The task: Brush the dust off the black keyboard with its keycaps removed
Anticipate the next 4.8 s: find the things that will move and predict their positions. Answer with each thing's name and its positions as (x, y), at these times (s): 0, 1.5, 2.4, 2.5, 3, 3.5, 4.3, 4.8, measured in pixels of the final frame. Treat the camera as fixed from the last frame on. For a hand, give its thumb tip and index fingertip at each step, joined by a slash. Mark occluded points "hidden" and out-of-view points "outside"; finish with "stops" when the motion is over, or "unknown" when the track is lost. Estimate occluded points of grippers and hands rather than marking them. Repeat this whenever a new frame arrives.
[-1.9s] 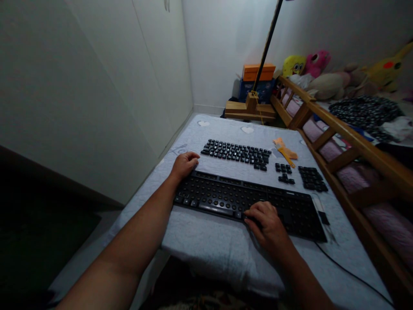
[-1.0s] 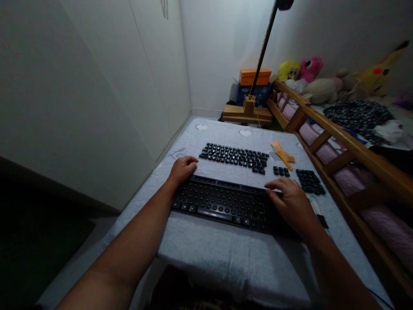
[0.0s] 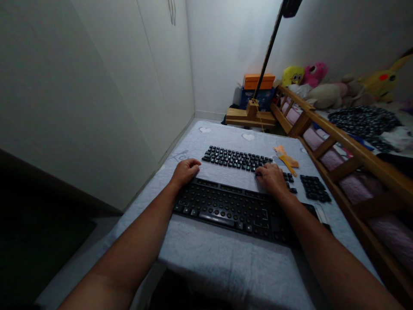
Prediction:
small black keycap: (257, 176) (259, 230) (258, 230) (259, 230) (258, 231) hidden hidden hidden
right hand: (259, 176)/(256, 173) (261, 231)/(255, 229) (260, 233)/(255, 231) (260, 232)/(255, 230) (259, 229)/(256, 229) stops

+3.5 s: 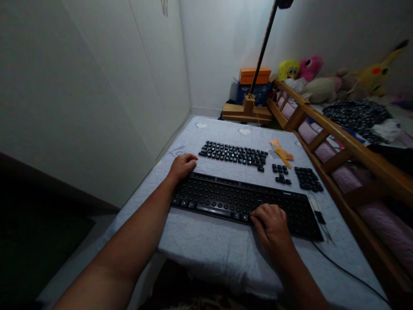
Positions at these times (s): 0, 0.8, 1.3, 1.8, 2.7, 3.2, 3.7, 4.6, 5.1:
small black keycap: (261, 169) (261, 169) (261, 169) (261, 169) (260, 169) (260, 168) (262, 168) (264, 220) (264, 221)
right hand: (254, 216)/(251, 220) (254, 215)/(251, 220) (254, 216)/(252, 220) (264, 195)/(262, 197) (263, 172)/(261, 168) (262, 171)/(260, 169) (262, 170)/(261, 167) (266, 221)/(260, 217) (267, 224)/(260, 220)

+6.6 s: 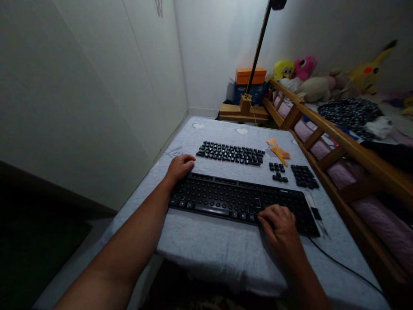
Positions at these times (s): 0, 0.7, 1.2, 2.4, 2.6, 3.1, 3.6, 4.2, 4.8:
long black keycap: (255, 163) (255, 163) (255, 163) (255, 163) (255, 163) (255, 163) (257, 163) (260, 180) (261, 186)
right hand: (261, 217)/(258, 219) (259, 216)/(257, 219) (262, 216)/(259, 220) (258, 165)/(256, 162) (258, 164)/(255, 164) (258, 165)/(256, 164) (259, 167)/(256, 164) (263, 185)/(258, 181) (263, 187)/(257, 176)

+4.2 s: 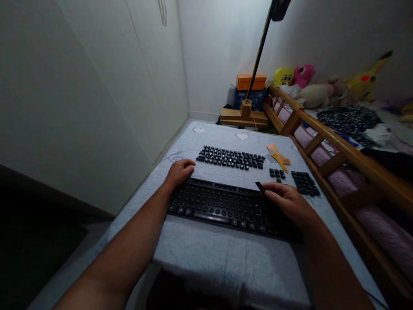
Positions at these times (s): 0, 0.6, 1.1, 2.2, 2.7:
long black keycap: (261, 188) (261, 194) (262, 197) (260, 202) (262, 204)
right hand: (263, 192)/(258, 188) (264, 195)/(257, 183) (264, 198)/(255, 187) (264, 201)/(254, 192) (259, 205)/(256, 200)

